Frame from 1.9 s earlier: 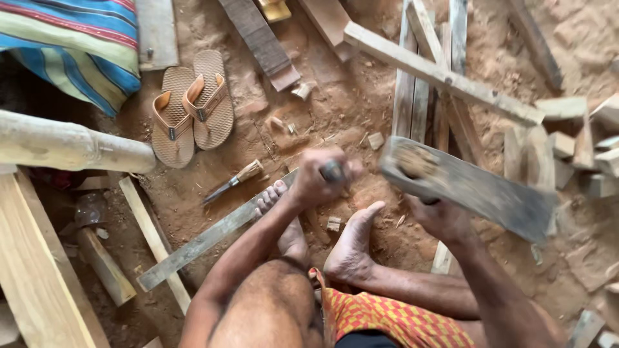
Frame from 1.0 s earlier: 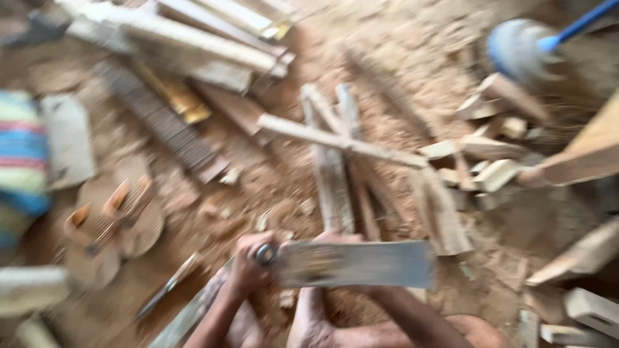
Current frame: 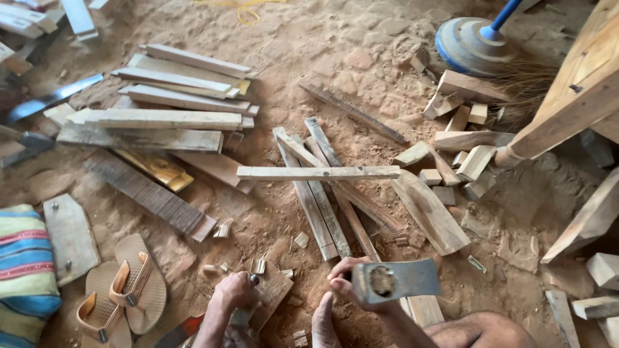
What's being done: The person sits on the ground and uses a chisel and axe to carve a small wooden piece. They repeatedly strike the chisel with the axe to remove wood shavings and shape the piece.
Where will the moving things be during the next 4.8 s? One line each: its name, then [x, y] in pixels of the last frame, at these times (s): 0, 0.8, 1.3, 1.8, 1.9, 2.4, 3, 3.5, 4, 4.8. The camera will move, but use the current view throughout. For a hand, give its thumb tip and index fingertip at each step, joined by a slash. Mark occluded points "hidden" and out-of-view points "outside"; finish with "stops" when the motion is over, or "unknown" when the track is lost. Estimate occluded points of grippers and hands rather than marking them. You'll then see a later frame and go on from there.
axe (adze) with dark handle: [392, 280] [378, 272] [382, 277] [390, 277] [400, 269] [396, 261] [393, 264] [345, 261] [361, 238] [350, 258]
wide chisel with red neck: [198, 322] [239, 277] [234, 281] [197, 343] outside outside outside outside outside outside
left hand: [259, 292]/[249, 288] [251, 287]/[242, 283] [250, 290]/[239, 280] outside outside outside outside outside [233, 324]/[230, 316] [200, 308]/[198, 302]
right hand: [332, 282]/[332, 280] [322, 281]/[323, 276] [326, 285]/[327, 280] [345, 273]/[333, 273] [341, 273]/[337, 272] [350, 267]/[348, 261] [351, 274]/[348, 263] [351, 240]/[351, 239] [342, 238]/[345, 240] [344, 221]/[360, 244]

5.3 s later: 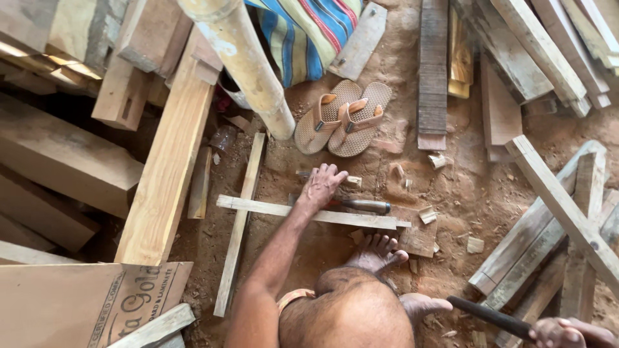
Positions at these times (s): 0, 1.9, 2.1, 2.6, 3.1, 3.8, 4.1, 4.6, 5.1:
axe (adze) with dark handle: [503, 321] hidden [490, 313] [576, 341] outside outside outside outside outside
pale wooden strip with notched end: [311, 215] [311, 215] [311, 215] [311, 215] [311, 215] [311, 215] [303, 218] [313, 119] [296, 215]
left hand: [334, 177]/[350, 167] [353, 121]/[360, 121] [360, 121]/[363, 119] [327, 114]/[328, 114] [337, 122]/[341, 116] [331, 209]/[332, 198] [344, 217]/[337, 205] [307, 189]/[301, 167] [289, 203]/[295, 198]
right hand: [573, 307]/[555, 326] [547, 309]/[539, 295] [548, 317]/[542, 301] [559, 314]/[551, 312] [554, 323]/[548, 325] [548, 339]/[546, 340] [548, 344]/[547, 341] [527, 315]/[530, 317] [533, 308]/[541, 313]

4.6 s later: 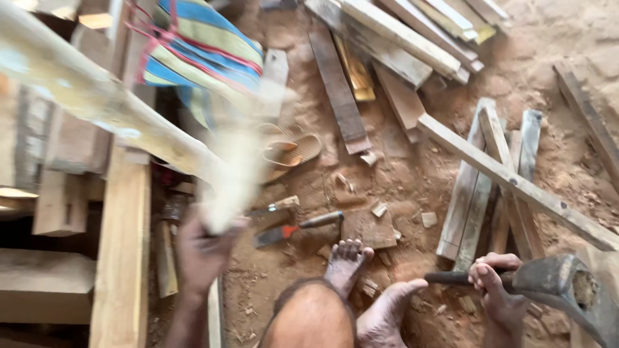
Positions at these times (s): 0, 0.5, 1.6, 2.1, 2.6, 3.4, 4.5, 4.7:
axe (adze) with dark handle: [537, 283] [551, 281] [553, 306] [561, 309] [575, 300] [471, 275] [570, 303] [570, 308]
wide chisel with red neck: [298, 228] [298, 228] [298, 228] [298, 228] [298, 228] [298, 228] [305, 222] [335, 179]
pale wooden strip with notched end: [237, 164] [264, 261] [271, 266] [271, 268] [270, 272] [277, 251] [268, 257] [268, 257]
left hand: [245, 227]/[234, 209] [249, 245]/[255, 238] [286, 259]/[291, 249] [286, 265]/[293, 253] [317, 231]/[319, 228] [275, 253]/[288, 238] [335, 210]/[333, 206] [344, 190]/[341, 184]
right hand: [481, 265]/[485, 265] [482, 257]/[489, 258] [478, 281]/[485, 281] [496, 285]/[499, 287] [527, 286]/[528, 291] [502, 251]/[503, 271] [499, 279]/[506, 284] [497, 285]/[503, 287]

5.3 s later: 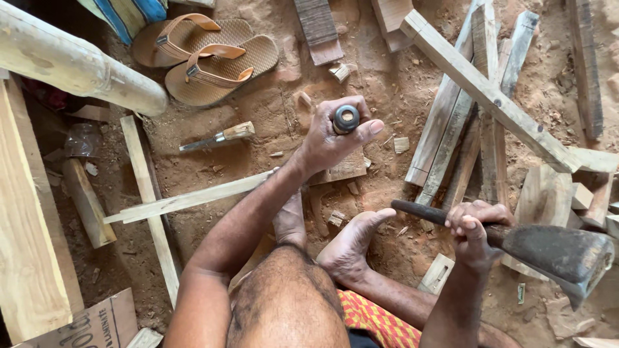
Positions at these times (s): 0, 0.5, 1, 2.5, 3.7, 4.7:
axe (adze) with dark handle: [532, 246] [526, 237] [574, 215] [541, 264] [565, 167] [580, 183]
wide chisel with red neck: [345, 119] [351, 120] [383, 156] [343, 126] [382, 148] [379, 148]
left hand: [375, 126]/[363, 131] [384, 127]/[369, 134] [406, 159]/[391, 160] [373, 132]/[360, 137] [407, 153]/[392, 156] [404, 151]/[384, 156]
right hand: [468, 217]/[475, 222] [463, 210]/[469, 212] [573, 194]/[595, 173] [488, 223]/[490, 224] [576, 180]/[592, 171] [496, 179]/[499, 180]

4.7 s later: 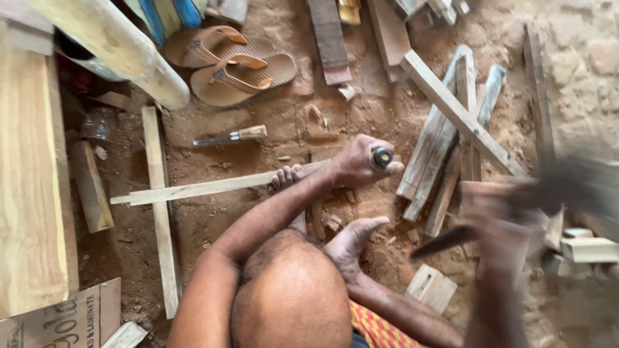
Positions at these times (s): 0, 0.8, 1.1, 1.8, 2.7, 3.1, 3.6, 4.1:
axe (adze) with dark handle: [542, 198] [551, 151] [439, 176] [428, 183] [515, 248] [509, 250] stops
wide chisel with red neck: [381, 158] [381, 157] [373, 158] [368, 155] [351, 123] [336, 116] [340, 115] [352, 112]
left hand: [400, 164]/[383, 168] [399, 160]/[384, 165] [397, 165]/[396, 157] [391, 160]/[378, 160] [380, 134]/[367, 141] [365, 113]/[352, 124] [369, 113]/[356, 123] [380, 114]/[367, 121]
right hand: [476, 193]/[479, 195] [602, 185]/[586, 185] [398, 194]/[408, 191] [395, 196]/[406, 188] [472, 217]/[474, 223] [471, 221]/[472, 228] stops

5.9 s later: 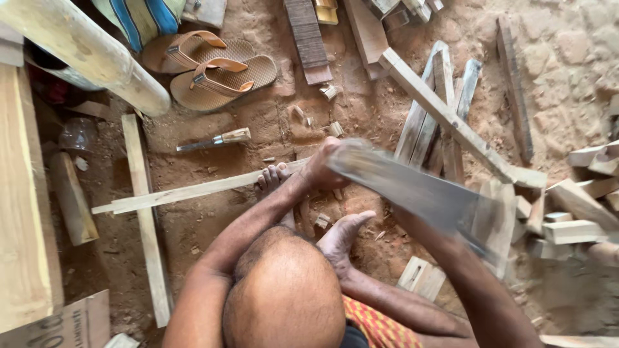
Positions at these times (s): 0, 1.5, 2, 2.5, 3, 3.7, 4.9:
axe (adze) with dark handle: [416, 191] [429, 221] [466, 267] [480, 292] [353, 211] [358, 189] [434, 236]
wide chisel with red neck: [334, 159] [380, 155] [340, 153] [337, 164] hidden hidden [304, 165]
left hand: [369, 164]/[356, 164] [387, 171]/[378, 165] [371, 156]/[351, 162] [365, 168]/[348, 173] [328, 181]/[316, 180] [311, 175]/[316, 166] [336, 175]/[322, 172]
right hand: [407, 192]/[411, 199] [383, 199]/[386, 195] [422, 232]/[436, 224] [447, 252]/[448, 246] [353, 195]/[362, 183] [353, 189]/[360, 181] [401, 228]/[404, 190]

